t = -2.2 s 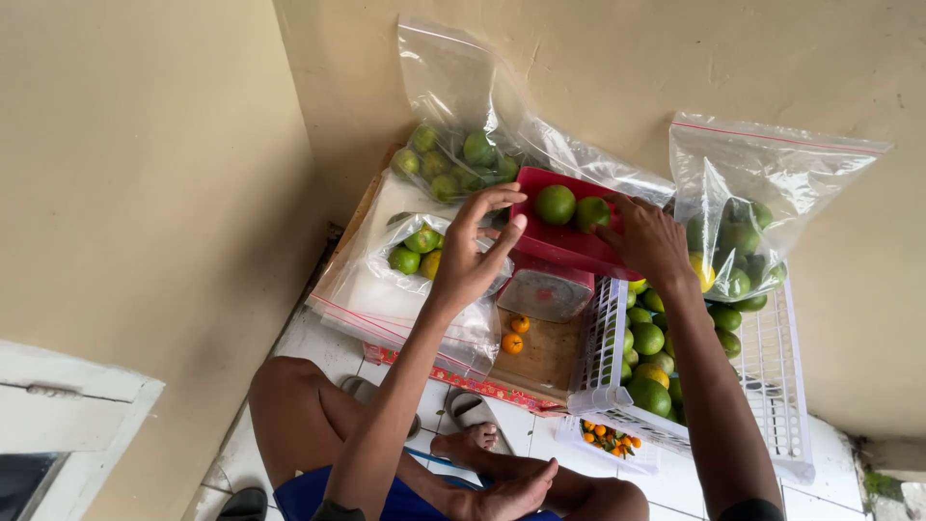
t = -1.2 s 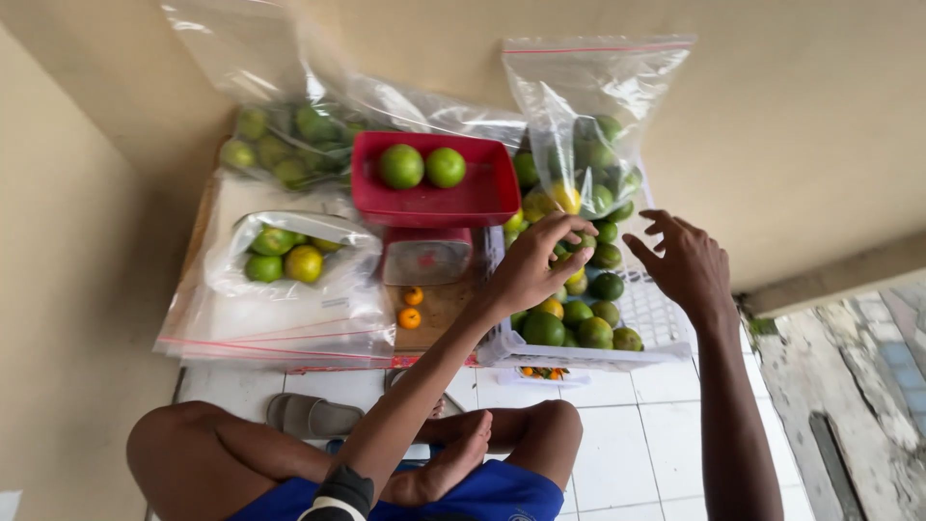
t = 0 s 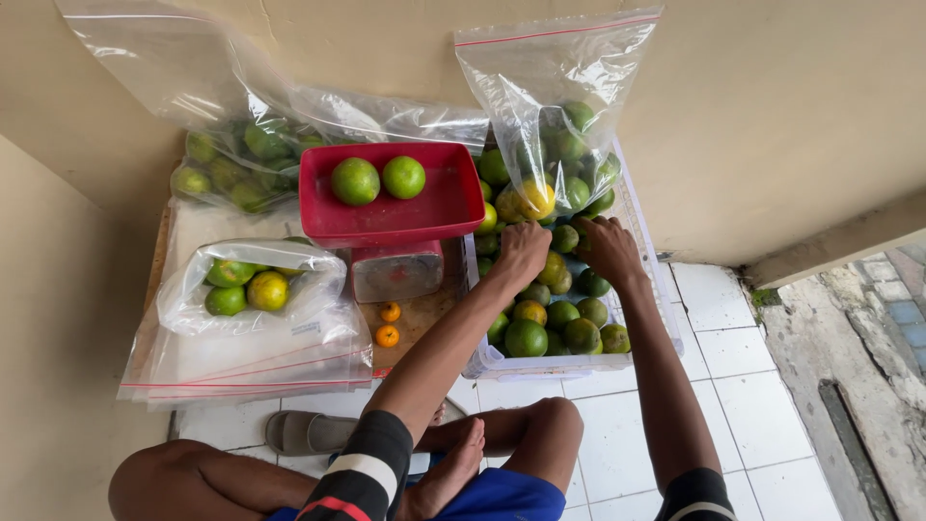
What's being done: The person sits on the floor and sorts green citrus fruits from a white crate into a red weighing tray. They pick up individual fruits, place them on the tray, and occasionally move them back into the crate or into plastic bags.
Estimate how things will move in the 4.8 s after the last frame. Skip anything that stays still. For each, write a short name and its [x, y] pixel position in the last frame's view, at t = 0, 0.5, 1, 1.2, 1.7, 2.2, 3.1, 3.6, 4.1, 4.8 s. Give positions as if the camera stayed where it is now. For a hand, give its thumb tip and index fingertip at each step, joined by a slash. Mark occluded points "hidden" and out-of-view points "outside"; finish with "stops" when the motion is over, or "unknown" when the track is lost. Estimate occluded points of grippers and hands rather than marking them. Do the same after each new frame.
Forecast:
olive-green citrus fruit with a pale patch: hidden hidden [581, 254] [590, 264] [596, 270] [605, 276] [583, 281] [579, 278] stops
left hand: [539, 244]/[531, 255] [536, 249]/[529, 257] [552, 263]/[538, 234] [546, 273]/[530, 239] [563, 278]/[551, 227] [531, 242]/[533, 257] [556, 276]/[540, 235] [552, 265]/[537, 244] [551, 296]/[548, 234] [543, 258]/[532, 256]
right hand: [580, 252]/[574, 224] [566, 257]/[566, 230] [568, 271]/[580, 237] [574, 283]/[594, 249] [611, 265]/[595, 263] [641, 271]/[583, 288] [592, 270]/[594, 273] [577, 270]/[597, 269] [571, 274]/[594, 257] [565, 269]/[596, 271]

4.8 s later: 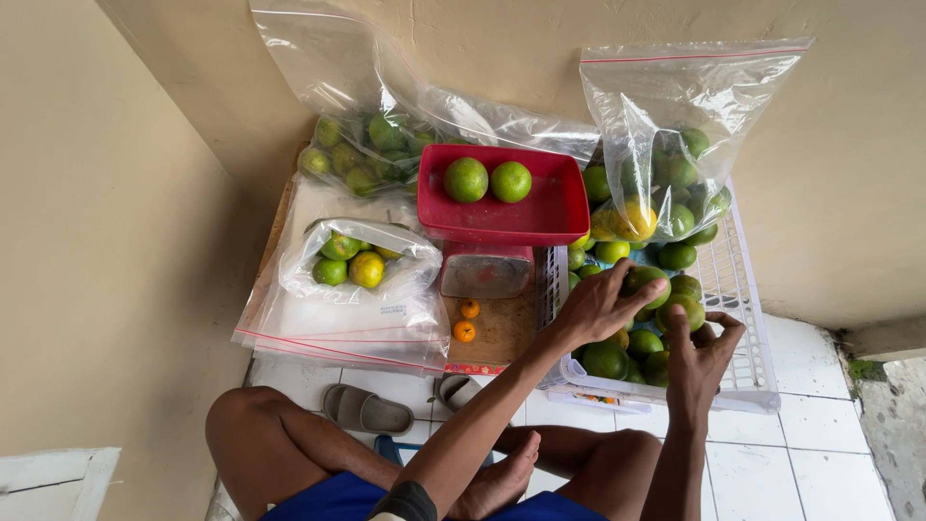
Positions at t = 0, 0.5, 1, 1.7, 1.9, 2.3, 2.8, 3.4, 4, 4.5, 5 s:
olive-green citrus fruit with a pale patch: [680, 316] [687, 318] [683, 321] [692, 319] [695, 322] stops
left hand: [658, 289]/[636, 284] [651, 316]/[642, 264] [662, 300]/[638, 277] [658, 322]/[646, 276] [661, 320]/[653, 266] [668, 320]/[641, 278] [661, 316]/[652, 273] [658, 289]/[640, 273] [647, 331]/[652, 290] [665, 307]/[641, 278] [654, 319]/[653, 274]
right hand: [672, 303]/[703, 311] [673, 312]/[705, 301] [686, 306]/[707, 316] [678, 312]/[711, 319] [692, 315]/[713, 315] [685, 309]/[701, 325] [674, 330]/[709, 301] [717, 321]/[712, 325] [675, 333]/[715, 302] [724, 323]/[693, 332] [673, 332]/[726, 320]

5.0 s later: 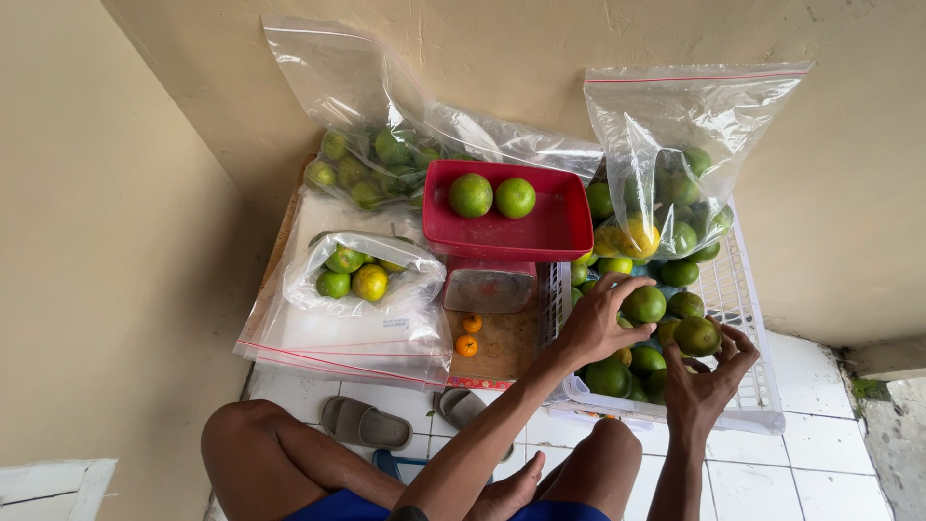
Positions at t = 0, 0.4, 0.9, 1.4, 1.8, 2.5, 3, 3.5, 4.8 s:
dark green citrus fruit: [642, 304] [646, 302] [649, 301] [643, 315] [636, 324] [635, 327] [635, 323] [634, 318] [633, 311]
left hand: [652, 330]/[651, 285] [636, 308]/[653, 283] [655, 325]/[641, 276] [660, 346]/[641, 298] [649, 349]/[654, 301] [659, 343]/[633, 318] [644, 342]/[645, 306] [632, 340]/[646, 300] [635, 334]/[644, 292]
right hand: [672, 343]/[724, 331] [718, 334]/[696, 340] [666, 325]/[723, 333] [711, 326]/[718, 329] [701, 327]/[701, 333] [690, 326]/[718, 325] [687, 319]/[719, 330] [668, 339]/[714, 320] [669, 330]/[715, 322]

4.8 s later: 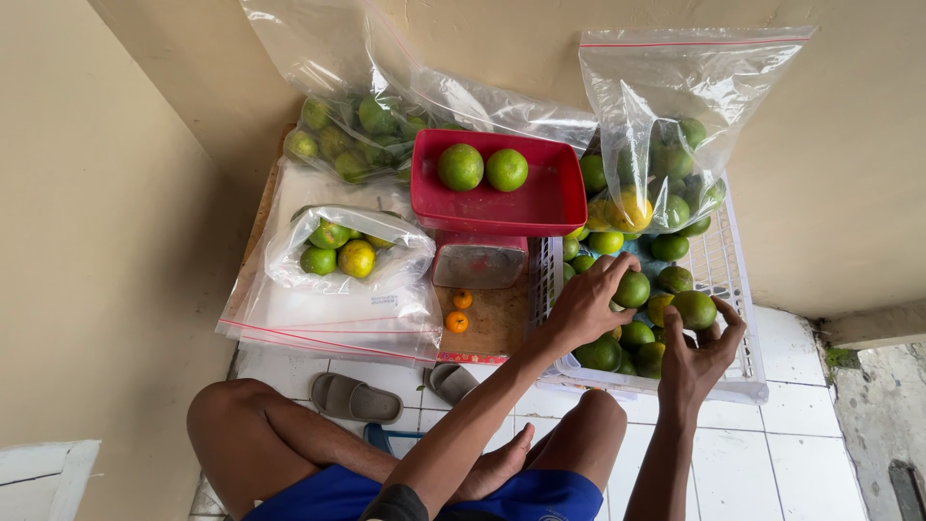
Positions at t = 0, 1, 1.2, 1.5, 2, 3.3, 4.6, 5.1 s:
olive-green citrus fruit with a pale patch: [692, 310] [680, 307] [686, 309] [683, 313] [693, 319] [693, 319] [736, 234] [629, 181]
dark green citrus fruit: [629, 288] [631, 289] [628, 293] [634, 296] [625, 304] [630, 306] [643, 311] [643, 311]
left hand: [630, 311]/[640, 269] [634, 310]/[641, 259] [621, 312]/[642, 272] [656, 319]/[640, 275] [627, 323]/[634, 291] [634, 313]/[643, 289] [615, 258]/[610, 264] [370, 194]/[361, 175]
right hand: [665, 307]/[712, 299] [655, 307]/[709, 306] [666, 324]/[705, 293] [665, 304]/[706, 303] [726, 313]/[691, 318] [721, 310]/[696, 312] [744, 233]/[753, 220] [609, 204]/[653, 160]

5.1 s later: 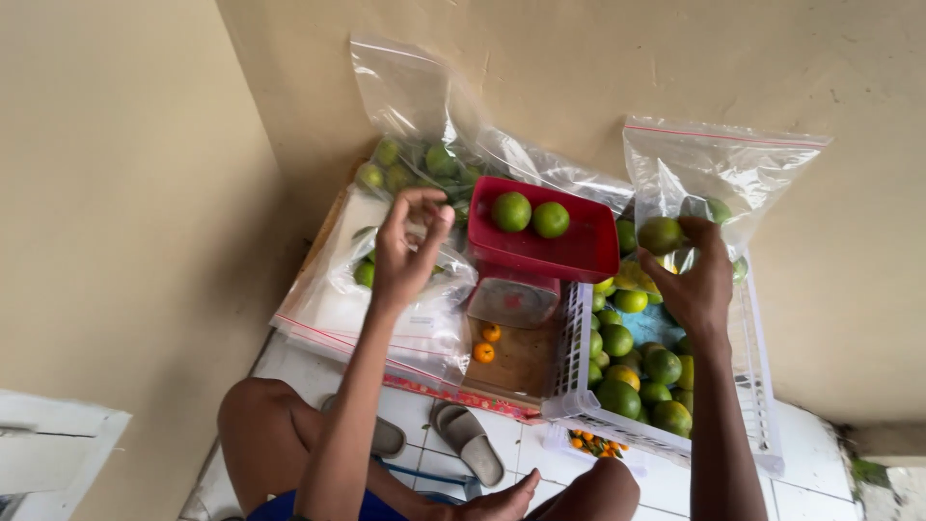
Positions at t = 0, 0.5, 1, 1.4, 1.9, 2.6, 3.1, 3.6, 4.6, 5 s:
olive-green citrus fruit with a pale patch: [660, 236] [584, 221] stops
medium green citrus fruit: hidden hidden hidden hidden hidden hidden [669, 331] [669, 333] [695, 359] [697, 371]
left hand: [446, 211]/[439, 196] [444, 208]/[433, 177] [505, 230]/[503, 207] [656, 335]/[666, 320] [660, 340]/[642, 324] [636, 326]/[644, 305] [647, 335]/[654, 318] [632, 342]/[644, 321] [658, 329]/[658, 322] [650, 322]/[655, 305]
right hand: [640, 254]/[682, 221] [584, 241]/[585, 206] [637, 241]/[646, 209] [714, 316]/[732, 304] [663, 317]/[682, 311] [646, 313]/[670, 303] [653, 338]/[680, 324] [653, 339]/[678, 329] [684, 353]/[692, 349] [735, 362]/[688, 369]

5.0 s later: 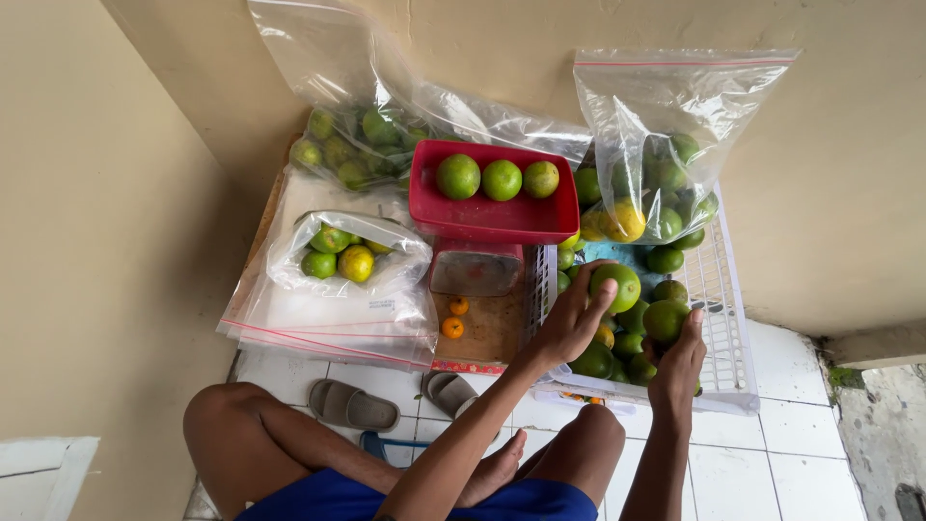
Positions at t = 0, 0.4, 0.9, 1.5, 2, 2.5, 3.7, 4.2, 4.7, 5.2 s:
large light green citrus fruit: [615, 287] [623, 294] [620, 302] [623, 297] [624, 299] [620, 307] [623, 286] [618, 299] [613, 290] [615, 303]
left hand: [608, 280]/[615, 258] [633, 314]/[623, 263] [637, 331]/[633, 276] [637, 310]/[615, 275] [634, 311]/[615, 273] [625, 335]/[626, 282] [636, 313]/[611, 244] [638, 326]/[611, 271] [626, 296]/[616, 277] [629, 329]/[628, 270]
right hand: [703, 308]/[657, 318] [641, 316]/[689, 300] [656, 305]/[690, 302] [694, 306]/[674, 317] [667, 305]/[667, 311] [637, 321]/[683, 304] [637, 311]/[691, 311] [643, 312]/[686, 299] [688, 311]/[668, 314] [631, 315]/[680, 288]

